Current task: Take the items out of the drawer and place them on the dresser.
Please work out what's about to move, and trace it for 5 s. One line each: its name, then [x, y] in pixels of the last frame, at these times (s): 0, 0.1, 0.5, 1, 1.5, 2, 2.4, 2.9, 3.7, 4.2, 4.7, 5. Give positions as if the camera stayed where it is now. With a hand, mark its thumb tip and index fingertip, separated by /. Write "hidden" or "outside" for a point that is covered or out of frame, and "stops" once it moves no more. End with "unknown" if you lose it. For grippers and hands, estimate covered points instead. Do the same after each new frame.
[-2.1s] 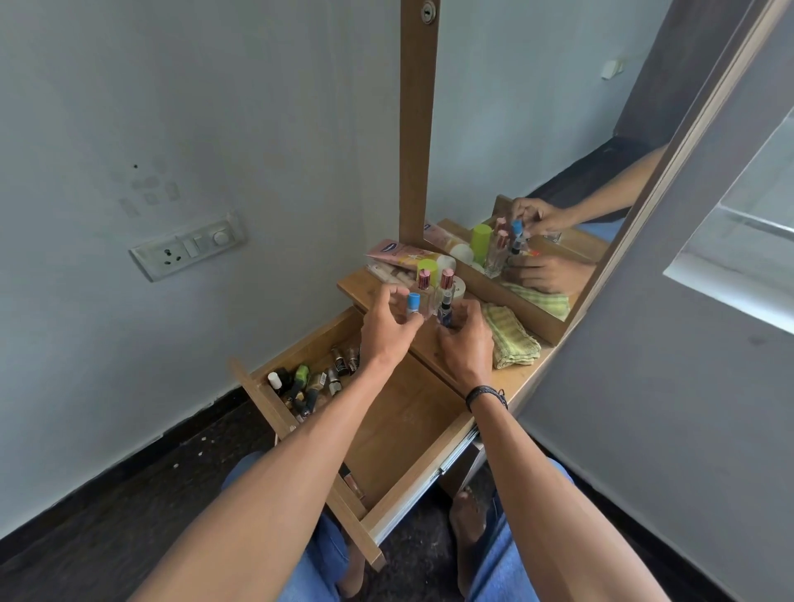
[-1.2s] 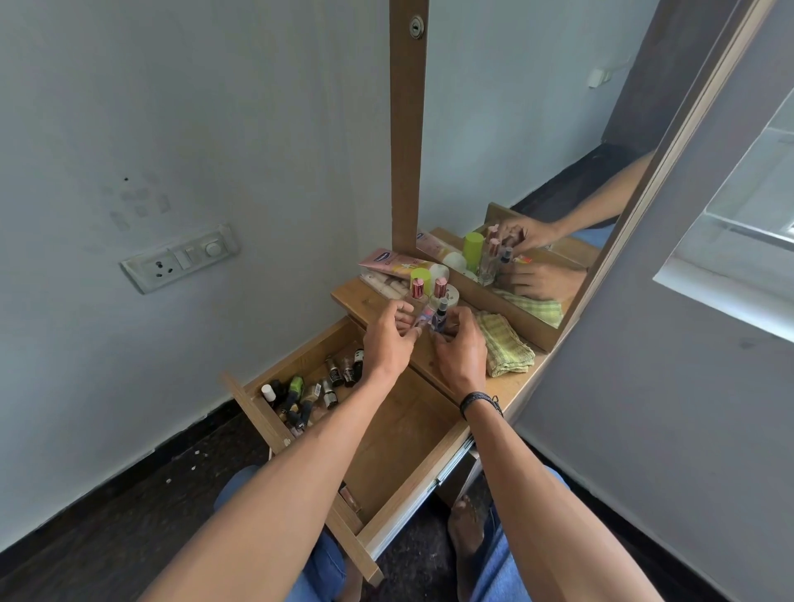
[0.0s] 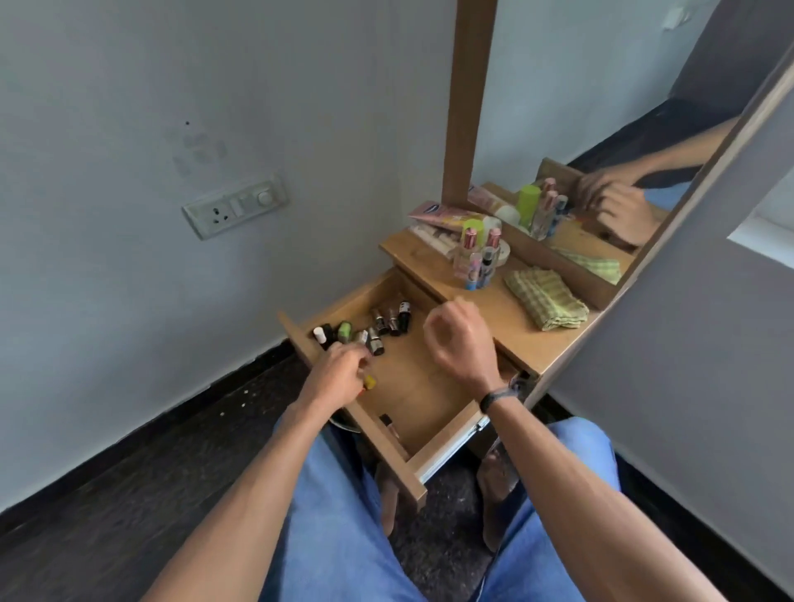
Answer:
small peach tube with black cap: [391, 427] [391, 427] [394, 420] [402, 426] [495, 286] [487, 284] stops
yellow lip balm with pink cap: [368, 382] [368, 382] [368, 382] [368, 382] [368, 382] [382, 395] [389, 391] [385, 380] [502, 292] [499, 310] [499, 287] [490, 285]
left hand: [358, 370]/[371, 365] [355, 369]/[371, 361] [368, 383]/[361, 360] [369, 395]/[364, 366] [368, 396]/[370, 370] [365, 391]/[371, 380] [378, 396]/[373, 383] [397, 376]/[391, 366] [384, 409]/[377, 383] [366, 382]/[369, 367] [365, 383]/[368, 376] [369, 369]/[378, 358]
right hand: [431, 323]/[434, 323] [390, 380]/[393, 372] [406, 429]/[387, 421] [411, 436]/[397, 416] [493, 296]/[503, 278] [482, 297]/[493, 284] [471, 326]/[473, 318] [395, 387]/[398, 381] [501, 298]/[514, 278] [496, 312]/[503, 305] [490, 296]/[503, 286] [486, 300]/[495, 291]

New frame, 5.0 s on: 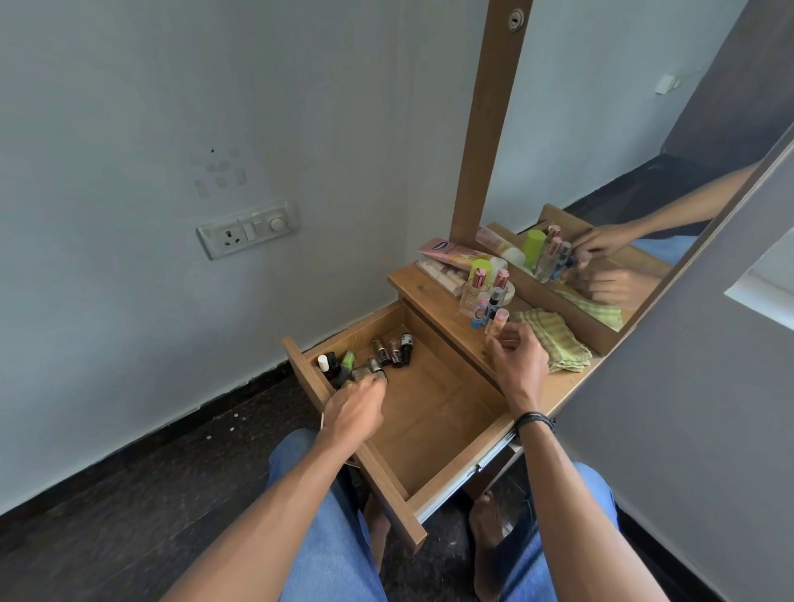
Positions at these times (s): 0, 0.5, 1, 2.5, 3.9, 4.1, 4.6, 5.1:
coral lip balm with pink cap: hidden [381, 375] [425, 381] [507, 318] stops
clear nail polish with black cap: hidden hidden hidden hidden [401, 382] [411, 372] [510, 340] [505, 334]
nail polish with silver cap: [376, 369] [376, 369] [376, 369] [376, 369] hidden [380, 363] [445, 323] [477, 330]
left hand: [370, 401]/[379, 390] [380, 368]/[376, 352] [419, 377]/[415, 364] [386, 412]/[401, 413] [377, 387]/[368, 373] [396, 371]/[374, 351] [456, 346]/[450, 306] [486, 346]/[483, 320]
right hand: [491, 339]/[500, 330] [418, 403]/[424, 383] [428, 389]/[434, 380] [453, 385]/[450, 371] [403, 395]/[403, 380] [410, 382]/[412, 376] [504, 348]/[514, 338] [513, 356]/[520, 333]

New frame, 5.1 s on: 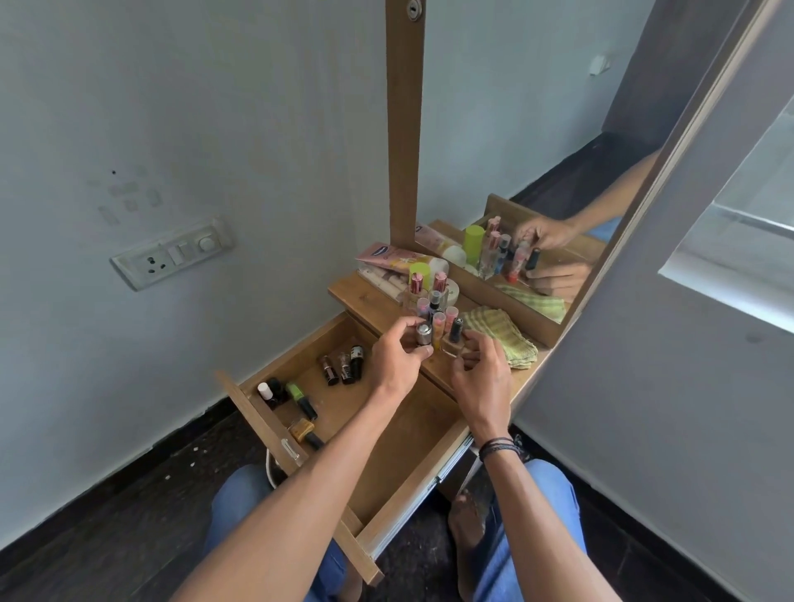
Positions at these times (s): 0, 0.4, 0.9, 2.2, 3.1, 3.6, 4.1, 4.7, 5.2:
nail polish with silver cap: [423, 336] [433, 341] [424, 344] [441, 348] stops
glitter nail polish with shiny dark cap: [329, 370] [329, 370] [329, 370] [329, 370] [330, 380] [309, 364] [348, 340] [414, 336] [426, 338]
pinkish nail polish with shiny dark cap: [345, 369] [345, 369] [345, 369] [345, 369] [344, 370] [340, 384] [380, 381] [466, 353] [458, 350]
left hand: [432, 353]/[425, 326] [433, 361]/[428, 339] [431, 354]/[425, 341] [426, 369]/[423, 344] [318, 389]/[326, 370] [309, 369]/[308, 360] [361, 347]/[352, 338] [423, 349]/[414, 338] [428, 353]/[421, 336]
right hand: [460, 361]/[465, 335] [460, 361]/[464, 336] [459, 361]/[464, 337] [460, 364]/[465, 336] [361, 393]/[349, 365] [341, 383]/[338, 381] [390, 384]/[389, 366] [463, 357]/[471, 338] [455, 370]/[469, 346]

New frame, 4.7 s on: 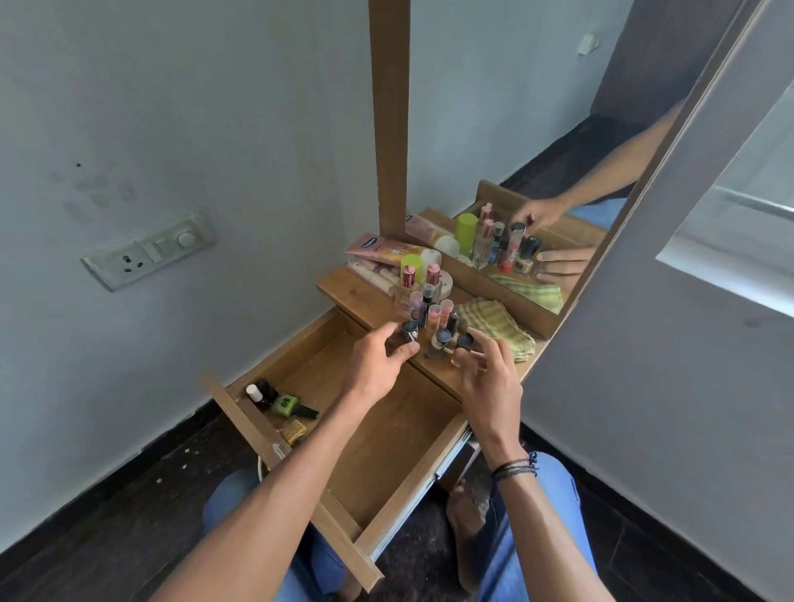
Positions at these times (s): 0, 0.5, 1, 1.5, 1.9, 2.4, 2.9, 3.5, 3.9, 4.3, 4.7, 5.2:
black-capped nail polish with white label: [345, 372] [345, 372] [345, 372] [345, 372] [345, 372] [355, 401] [454, 374] [470, 363] stops
lime green nail polish: [289, 406] [289, 406] [289, 406] [289, 406] [296, 402] [305, 398] [313, 395] [396, 372] [444, 368] [457, 365] stops
left hand: [418, 344]/[407, 334] [423, 348]/[415, 331] [421, 356]/[413, 336] [363, 375]/[363, 348] [303, 417]/[312, 392] [293, 421]/[306, 412] [312, 399]/[315, 392] [384, 357]/[386, 350] [434, 352]/[439, 344] [451, 357]/[448, 340] [401, 380]/[400, 360] [258, 408]/[262, 374]
right hand: [460, 352]/[467, 332] [451, 365]/[465, 340] [445, 364]/[469, 338] [441, 391]/[449, 371] [373, 432]/[362, 396] [381, 392]/[370, 386] [449, 365]/[460, 355] [461, 378]/[480, 348] [460, 380]/[479, 352] [464, 383]/[481, 351] [477, 393]/[485, 365] [326, 462]/[314, 435]

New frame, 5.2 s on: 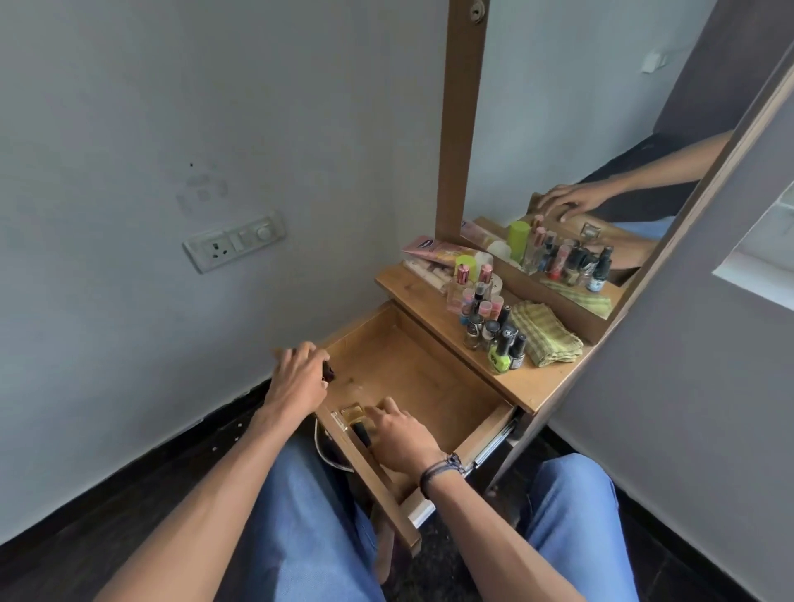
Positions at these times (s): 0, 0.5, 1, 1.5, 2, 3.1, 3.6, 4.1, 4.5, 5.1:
golden nail polish with black cap: [355, 418] [355, 416] [376, 429] [392, 376] [407, 262] [413, 279] stops
dark red nail polish with black cap: [328, 371] [328, 371] [328, 371] hidden hidden [348, 385] [402, 295] [421, 287] stops
dark nail polish with white cap: hidden hidden hidden hidden hidden hidden [349, 326] [393, 266] [401, 269] [401, 270]
left hand: [319, 381]/[324, 352] [314, 372]/[319, 369] [319, 377]/[329, 374] [328, 377]/[328, 380] [328, 379]/[329, 381] [341, 392]/[343, 384] [360, 332]/[353, 315] [396, 272]/[393, 264] [400, 283]/[398, 263] [376, 382]/[379, 378]
right hand: [375, 436]/[365, 411] [375, 443]/[350, 410] [389, 448]/[371, 419] [391, 379]/[390, 381] [419, 276]/[410, 265] [350, 396]/[346, 388] [400, 305]/[411, 301] [428, 302]/[428, 297] [426, 319]/[425, 300] [554, 337]/[550, 324]

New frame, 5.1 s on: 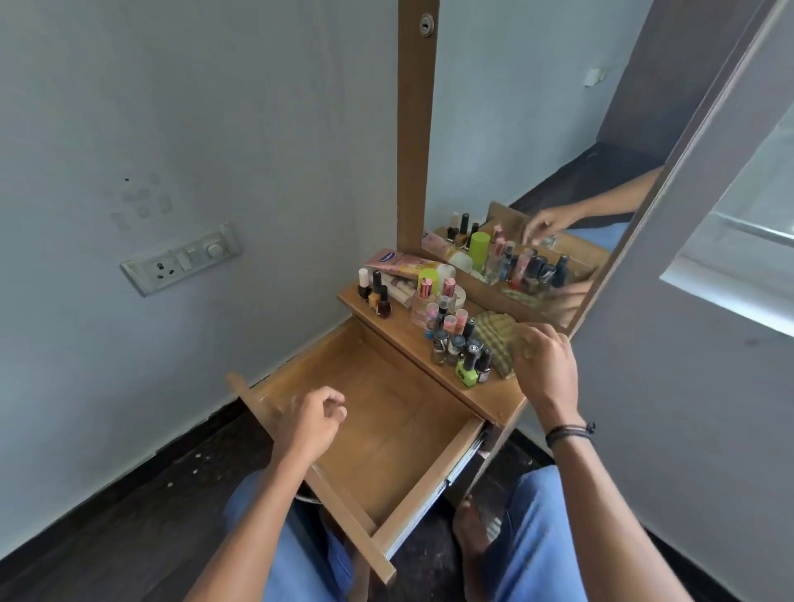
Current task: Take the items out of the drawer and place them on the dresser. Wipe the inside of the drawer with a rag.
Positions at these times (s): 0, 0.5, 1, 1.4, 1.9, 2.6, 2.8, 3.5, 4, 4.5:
green checked rag: [498, 339] [508, 345] [526, 405] [370, 422] [333, 414] [337, 377] [304, 399] [305, 399] [310, 396] [317, 391]
left hand: [342, 405]/[345, 400] [333, 439]/[343, 424] [289, 436]/[272, 400] [282, 440]/[265, 397] [279, 430]/[261, 394] [275, 433]/[253, 396] [275, 433]/[248, 397] [265, 409]/[241, 378] [278, 368]/[256, 363] [282, 375]/[275, 374]
right hand: [518, 347]/[514, 334] [509, 359]/[518, 355] [552, 410]/[547, 419] [386, 420]/[388, 423] [333, 442]/[327, 405] [334, 391]/[330, 368] [304, 417]/[297, 397] [304, 422]/[291, 403] [296, 413]/[297, 399] [309, 406]/[305, 387]

